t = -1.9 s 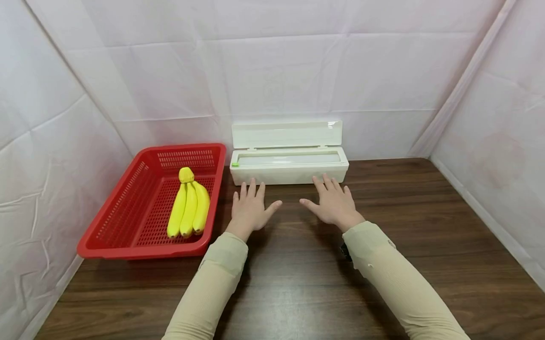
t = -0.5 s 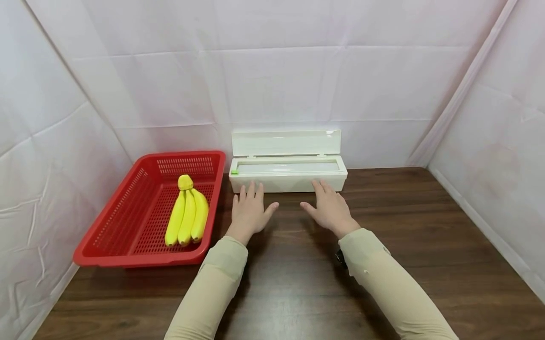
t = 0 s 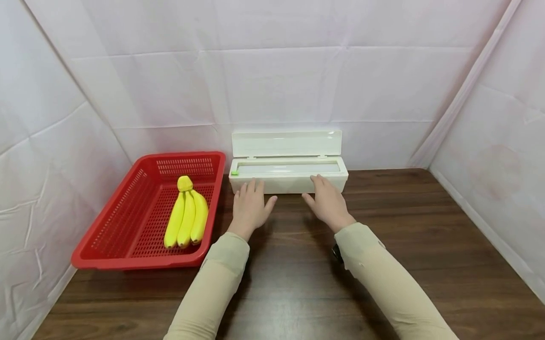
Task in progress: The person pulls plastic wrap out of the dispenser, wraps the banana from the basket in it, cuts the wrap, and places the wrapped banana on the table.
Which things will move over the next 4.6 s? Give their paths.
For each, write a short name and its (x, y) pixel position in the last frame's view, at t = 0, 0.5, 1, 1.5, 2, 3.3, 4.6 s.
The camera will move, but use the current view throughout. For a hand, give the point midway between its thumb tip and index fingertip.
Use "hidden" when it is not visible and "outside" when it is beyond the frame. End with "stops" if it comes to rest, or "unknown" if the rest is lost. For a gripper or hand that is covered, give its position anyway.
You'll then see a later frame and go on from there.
left hand: (271, 189) (272, 184) (274, 180) (275, 178) (272, 176) (272, 174) (267, 172)
right hand: (309, 185) (311, 179) (311, 174) (306, 172) (306, 172) (308, 170) (307, 166)

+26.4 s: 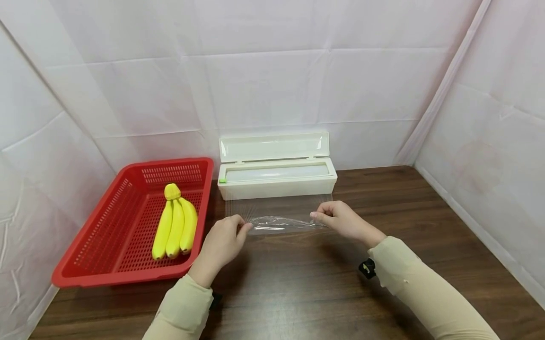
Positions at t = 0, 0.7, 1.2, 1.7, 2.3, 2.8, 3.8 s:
clear plastic wrap: (279, 207) (279, 209) (280, 212) (280, 214) (280, 216) (280, 218) (280, 221)
left hand: (253, 227) (252, 236) (252, 242) (252, 246) (252, 251) (252, 254) (253, 259)
right hand: (317, 218) (315, 224) (316, 230) (317, 234) (318, 238) (318, 241) (319, 247)

